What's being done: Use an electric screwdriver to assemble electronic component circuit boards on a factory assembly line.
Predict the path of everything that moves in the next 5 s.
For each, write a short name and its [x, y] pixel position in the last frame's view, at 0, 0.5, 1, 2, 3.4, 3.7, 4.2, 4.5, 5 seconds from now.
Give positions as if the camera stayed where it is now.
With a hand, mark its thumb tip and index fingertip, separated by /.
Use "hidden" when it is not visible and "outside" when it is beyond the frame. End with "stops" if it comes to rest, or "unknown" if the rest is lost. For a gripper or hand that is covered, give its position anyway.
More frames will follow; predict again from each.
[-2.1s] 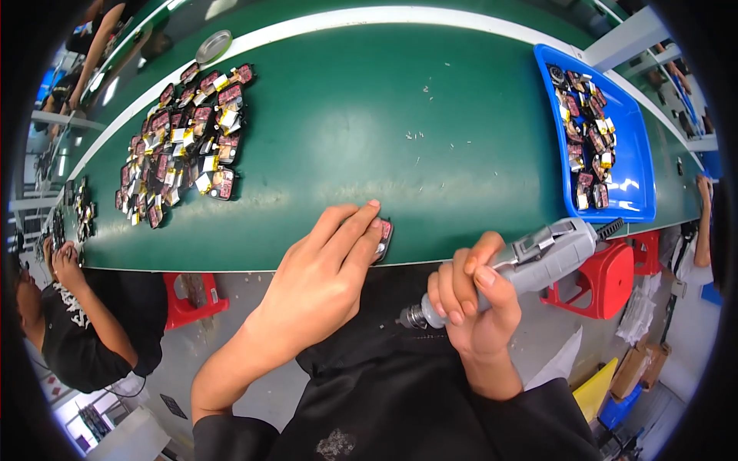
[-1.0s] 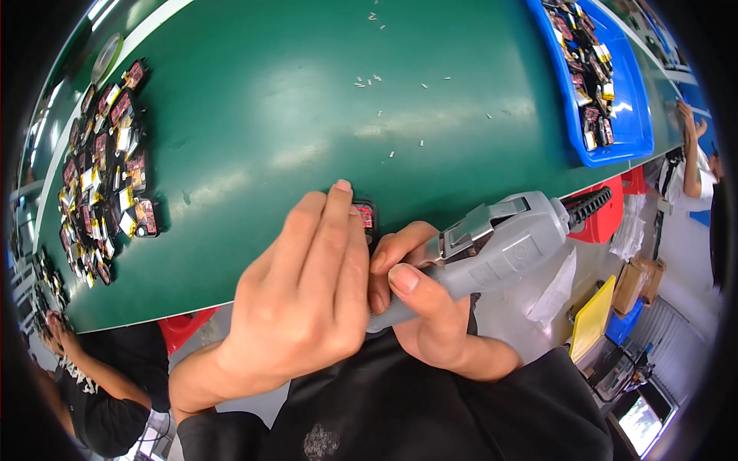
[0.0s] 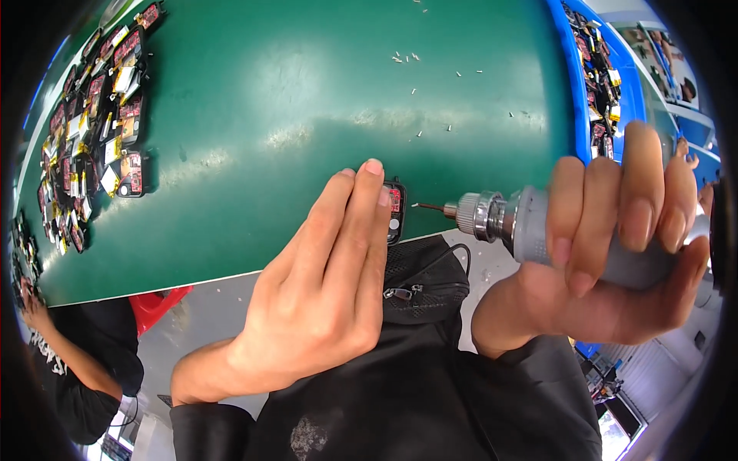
grey electric screwdriver: [588, 233] [561, 208] [569, 237] [578, 253] [573, 209] [557, 199] [552, 198] [606, 175] [590, 222]
black and red circuit module: [391, 211] [395, 212] [398, 211] [399, 209] [396, 215] [398, 214] [399, 218] [385, 202] [102, 185]
left hand: [348, 243]/[359, 200] [350, 231]/[363, 197] [358, 256]/[372, 203] [356, 241]/[380, 192] [365, 258]/[373, 200] [363, 258]/[372, 197] [376, 250]/[377, 200] [364, 244]/[370, 186] [122, 201]/[83, 170]
right hand: [700, 276]/[671, 244] [681, 221]/[642, 208] [678, 300]/[656, 268] [674, 320]/[663, 281] [686, 251]/[668, 214] [682, 223]/[647, 192] [688, 193]/[625, 182] [656, 145]/[580, 154] [625, 213]/[607, 208]

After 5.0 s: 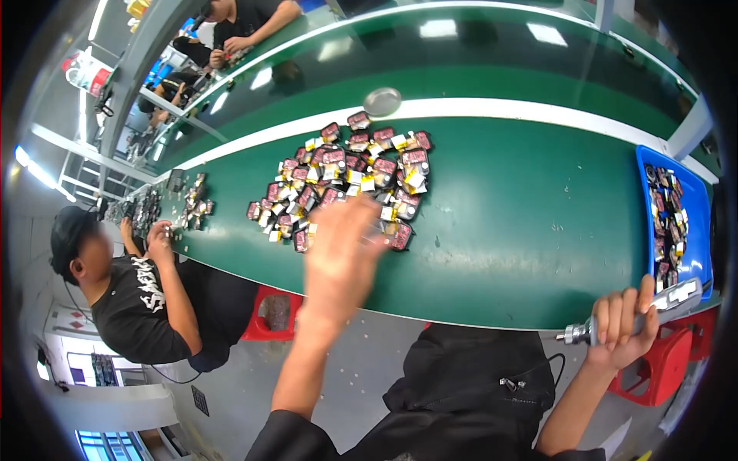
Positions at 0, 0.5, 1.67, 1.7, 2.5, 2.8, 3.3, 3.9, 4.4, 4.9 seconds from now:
grey electric screwdriver: [632, 317] [624, 311] [626, 317] [626, 316] [631, 334] [642, 332] [659, 333] [657, 368] [648, 363] [606, 339]
black and red circuit module: [650, 174] [650, 174] [650, 174] [650, 174] [650, 174] [650, 174] [650, 174] [646, 168] [622, 174] [475, 277]
left hand: [372, 243]/[370, 210] [469, 202]/[487, 177] [517, 222]/[520, 217] [511, 239]/[515, 236] [526, 331]/[528, 342] [538, 328]/[533, 338] [572, 325]/[574, 321] [634, 175]/[641, 171] [613, 159]/[617, 157] [463, 272]/[482, 254]
right hand: [653, 307]/[644, 307] [639, 298]/[629, 299] [621, 312]/[612, 316] [620, 309]/[611, 313] [677, 316]/[665, 320] [680, 322]/[667, 324] [675, 324]/[669, 326] [672, 360]/[665, 361] [664, 354]/[657, 355] [634, 316]/[626, 320]

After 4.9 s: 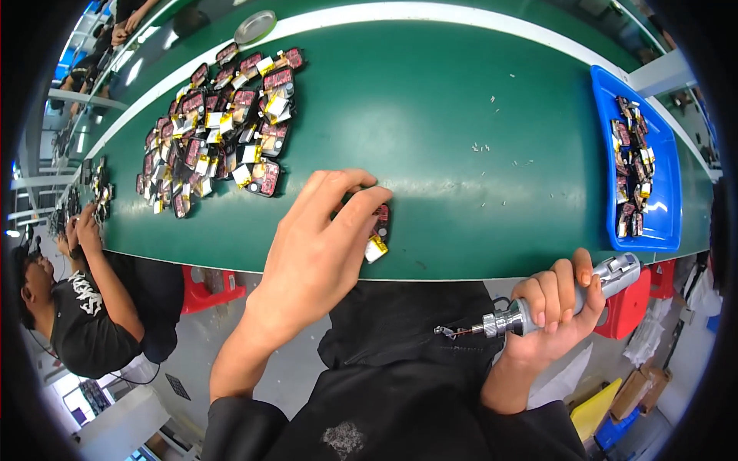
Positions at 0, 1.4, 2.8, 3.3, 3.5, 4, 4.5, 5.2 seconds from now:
grey electric screwdriver: [562, 301] [567, 252] [544, 246] [585, 266] [583, 266] [595, 265] [590, 264] [589, 285]
black and red circuit module: [375, 226] [426, 256] [418, 261] hidden hidden hidden hidden hidden
left hand: [361, 218]/[382, 194] [389, 278]/[409, 244] [390, 277]/[404, 245] [284, 141]/[284, 99] [442, 135]/[460, 111] [475, 99]/[483, 92] [438, 101]/[436, 94] [443, 228]/[452, 221]
right hand: [598, 275]/[588, 280] [663, 249]/[641, 236] [595, 244]/[575, 197] [604, 251]/[591, 245] [594, 248]/[584, 246] [592, 252]/[577, 253] [593, 250]/[579, 252] [617, 260]/[607, 263]

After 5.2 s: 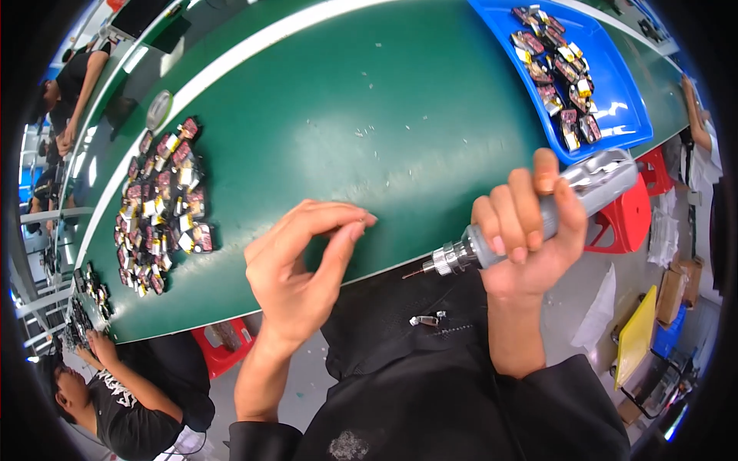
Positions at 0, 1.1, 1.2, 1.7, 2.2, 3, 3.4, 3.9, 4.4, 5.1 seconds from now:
grey electric screwdriver: [536, 217] [555, 236] [572, 229] [616, 228] [613, 259] [534, 241] [470, 271] [448, 268] [445, 265] [445, 226]
black and red circuit module: [527, 44] [527, 44] [527, 44] [527, 44] [520, 43] [288, 239] [303, 252] [359, 258] [360, 262] [365, 269]
left hand: [351, 222]/[354, 212] [403, 273]/[403, 278] [413, 277]/[413, 283] [509, 86]/[523, 65] [500, 47]/[519, 42] [275, 245]/[276, 223] [292, 266]/[301, 238] [340, 270]/[345, 246] [342, 268]/[345, 252] [337, 282]/[348, 259]
right hand: [561, 174]/[547, 183] [626, 214]/[601, 218] [612, 204]/[594, 207] [640, 215]/[633, 215] [632, 241]/[621, 244] [563, 204]/[553, 211] [489, 241]/[472, 249] [426, 272]/[415, 280] [414, 271]/[403, 274] [534, 153]/[473, 184]

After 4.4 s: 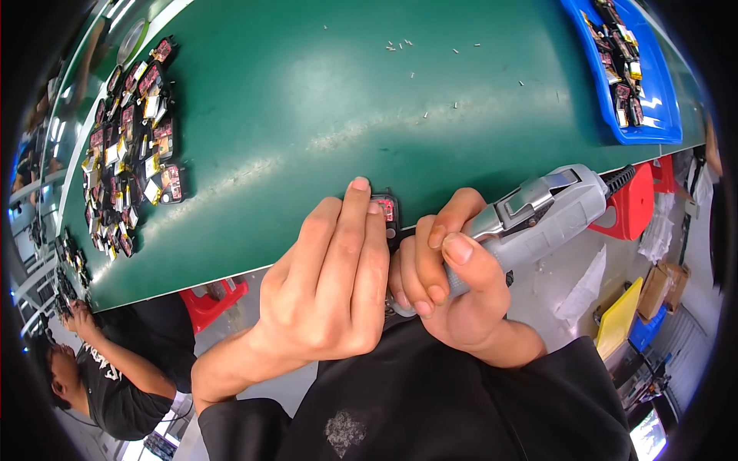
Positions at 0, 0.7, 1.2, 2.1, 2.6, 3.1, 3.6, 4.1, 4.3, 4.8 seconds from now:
grey electric screwdriver: [502, 233] [540, 186] [500, 175] [605, 177] [588, 157] [588, 166] [624, 204] [621, 224] [617, 193] [612, 160]
black and red circuit module: [383, 217] [387, 226] [396, 224] hidden hidden hidden hidden hidden hidden hidden
left hand: [354, 222]/[363, 202] [344, 239]/[364, 210] [354, 245]/[369, 214] [92, 217]/[70, 193] [310, 57]/[319, 26] [321, 98]/[319, 87] [386, 236]/[399, 237] [402, 232]/[398, 239] [411, 219]/[407, 222] [403, 154]/[420, 83]
right hand: [460, 237]/[443, 238] [689, 138]/[619, 143] [656, 103]/[573, 149] [632, 153]/[609, 154] [597, 132]/[576, 144] [601, 142]/[582, 155] [702, 171]/[686, 179] [705, 196]/[688, 210] [693, 166]/[679, 177] [642, 133]/[632, 138]

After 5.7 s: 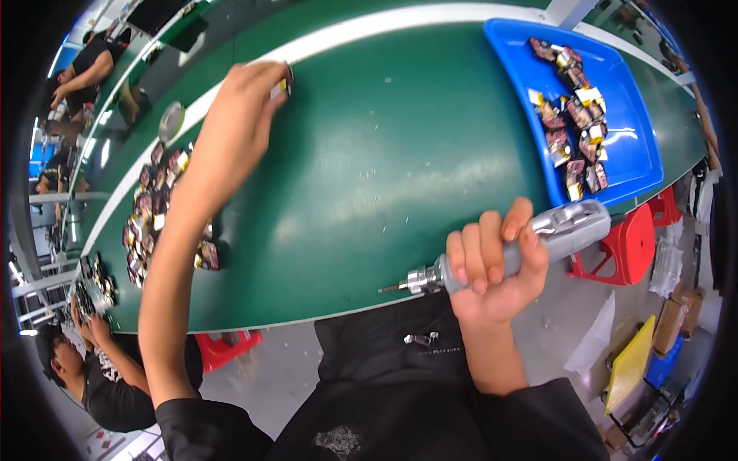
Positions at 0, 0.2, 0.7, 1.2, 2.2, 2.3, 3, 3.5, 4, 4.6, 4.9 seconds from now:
grey electric screwdriver: [507, 251] [500, 256] [411, 323] [416, 329] [373, 291] [368, 292] [509, 269] [517, 255] [517, 257] [492, 311] [469, 326]
black and red circuit module: [284, 81] [308, 239] [337, 281] [353, 299] [355, 302] [356, 301] hidden hidden hidden hidden hidden
left hand: [270, 102]/[287, 65] [290, 266]/[308, 223] [321, 290]/[320, 271] [334, 316]/[335, 292] [337, 317]/[335, 289] [337, 316]/[335, 288] [159, 269]/[141, 243] [353, 129]/[359, 112] [308, 181]/[311, 177] [343, 314]/[344, 311] [341, 328]/[352, 326]
right hand: [534, 227]/[513, 236] [529, 228]/[510, 237] [402, 313]/[391, 321] [423, 327]/[414, 329] [390, 249]/[370, 282] [382, 251]/[365, 284] [547, 245]/[519, 246] [509, 240]/[487, 251] [508, 242]/[488, 254] [576, 272]/[548, 282] [566, 299]/[526, 313]

